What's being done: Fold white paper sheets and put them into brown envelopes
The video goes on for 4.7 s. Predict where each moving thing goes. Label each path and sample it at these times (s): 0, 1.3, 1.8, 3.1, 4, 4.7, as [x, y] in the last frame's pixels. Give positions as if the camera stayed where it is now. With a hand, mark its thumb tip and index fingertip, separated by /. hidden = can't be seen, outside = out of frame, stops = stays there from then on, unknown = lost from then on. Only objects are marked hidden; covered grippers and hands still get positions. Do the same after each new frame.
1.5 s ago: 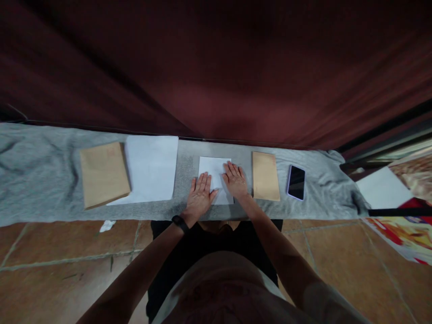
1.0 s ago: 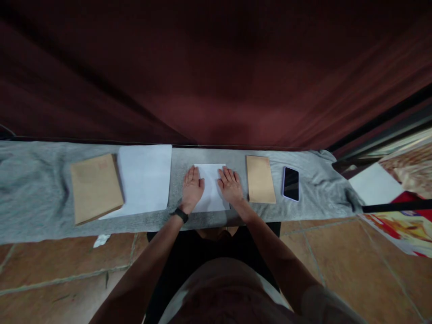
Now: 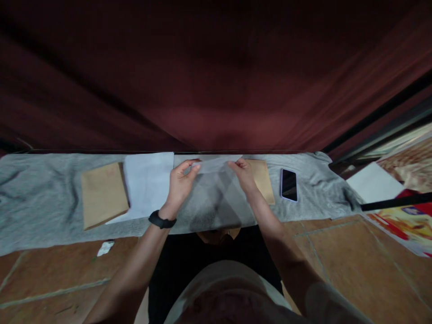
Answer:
folded white paper sheet: [217, 165] [210, 196] [210, 194] [211, 197] [210, 188] [209, 186]
left hand: [200, 166]/[200, 167] [197, 219]/[204, 214] [199, 214]/[203, 210] [192, 222]/[199, 211] [195, 197]/[196, 197] [194, 189]/[194, 192]
right hand: [229, 162]/[227, 161] [229, 209]/[222, 207] [225, 205]/[221, 205] [230, 213]/[220, 206] [224, 192]/[224, 193] [222, 186]/[226, 184]

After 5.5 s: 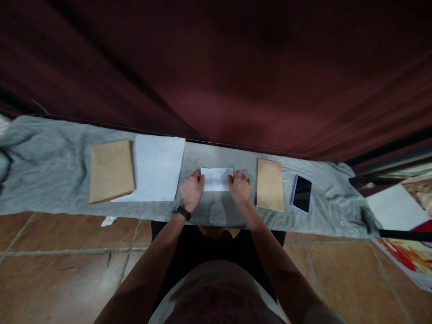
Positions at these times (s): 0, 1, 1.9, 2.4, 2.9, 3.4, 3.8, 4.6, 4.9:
left hand: [202, 177]/[199, 180] [203, 177]/[199, 178] [215, 188]/[212, 175] [208, 189]/[205, 175] [208, 189]/[206, 175] [212, 188]/[208, 175] [218, 183]/[215, 171] [205, 187]/[202, 174] unknown
right hand: [230, 178]/[234, 176] [213, 186]/[216, 176] [221, 188]/[224, 176] [231, 188]/[233, 176] [214, 184]/[215, 173] [227, 183]/[231, 172] [227, 183]/[230, 172] [211, 194]/[214, 180] [228, 202]/[229, 186]

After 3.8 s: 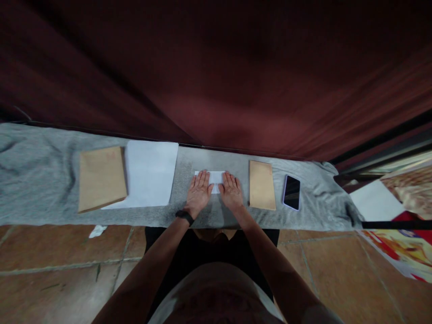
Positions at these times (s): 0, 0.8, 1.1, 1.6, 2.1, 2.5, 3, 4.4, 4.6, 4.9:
left hand: [212, 186]/[209, 174] [199, 190]/[196, 177] unknown
right hand: [221, 186]/[224, 174] [206, 197]/[208, 183] [222, 204]/[223, 189] [209, 192]/[210, 180] [219, 190]/[224, 177] [213, 192]/[216, 180] [215, 192]/[217, 180] [216, 198]/[219, 186] stops

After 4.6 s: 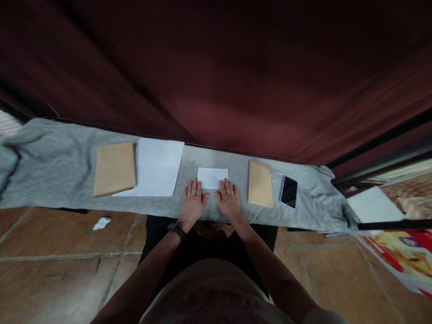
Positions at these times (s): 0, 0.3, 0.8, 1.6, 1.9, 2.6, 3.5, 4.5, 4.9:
left hand: [207, 195]/[201, 182] [211, 197]/[210, 186] [204, 181]/[202, 177] [204, 183]/[204, 182] [204, 178]/[202, 184] [200, 186]/[199, 186] [208, 189]/[206, 177] stops
right hand: [217, 194]/[221, 182] [217, 193]/[221, 182] [216, 192]/[216, 182] [223, 179]/[219, 177] [228, 171]/[222, 166] [210, 186]/[210, 178] [214, 189]/[217, 178] [213, 193]/[218, 181] [219, 194]/[225, 183]

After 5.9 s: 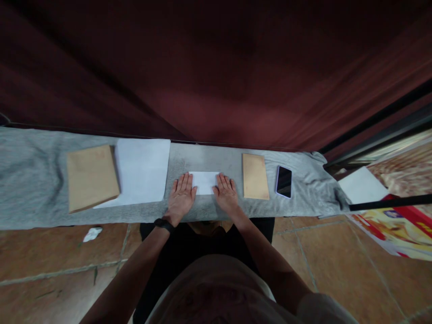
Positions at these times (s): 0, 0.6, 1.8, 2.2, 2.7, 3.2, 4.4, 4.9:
folded white paper sheet: [204, 184] [205, 184] [205, 183] [204, 182] [205, 182] [212, 175] [211, 188] [212, 188]
left hand: [195, 189]/[191, 175] [202, 195]/[202, 181] [200, 187]/[198, 174] [196, 187]/[192, 174] [194, 186]/[187, 171] [196, 186]/[202, 181] [207, 192]/[208, 181] [208, 192]/[204, 178]
right hand: [214, 188]/[217, 177] [211, 191]/[212, 179] [208, 189]/[210, 177] [217, 180]/[217, 171] [219, 175]/[213, 174] [221, 183]/[217, 185] [215, 193]/[212, 183] [214, 192]/[218, 181]

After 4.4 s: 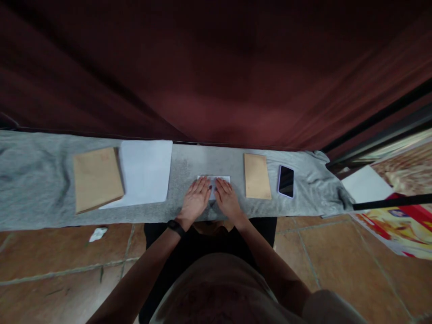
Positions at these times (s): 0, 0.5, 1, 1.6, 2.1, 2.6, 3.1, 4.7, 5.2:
brown envelope: [98, 179] [98, 179] [98, 179] [98, 179] [98, 179] [98, 179] [98, 179] hidden [78, 182]
left hand: [209, 192]/[210, 181] [211, 192]/[206, 178] [206, 193]/[201, 178] [208, 196]/[209, 183] [202, 196]/[200, 183] [199, 198]/[198, 184] [206, 192]/[203, 180] unknown
right hand: [217, 193]/[214, 183] [216, 193]/[220, 181] [222, 193]/[227, 180] [214, 194]/[215, 183] [221, 195]/[225, 182] [220, 194]/[222, 182] [214, 195]/[216, 184] [217, 201]/[215, 190] [217, 201]/[215, 190]

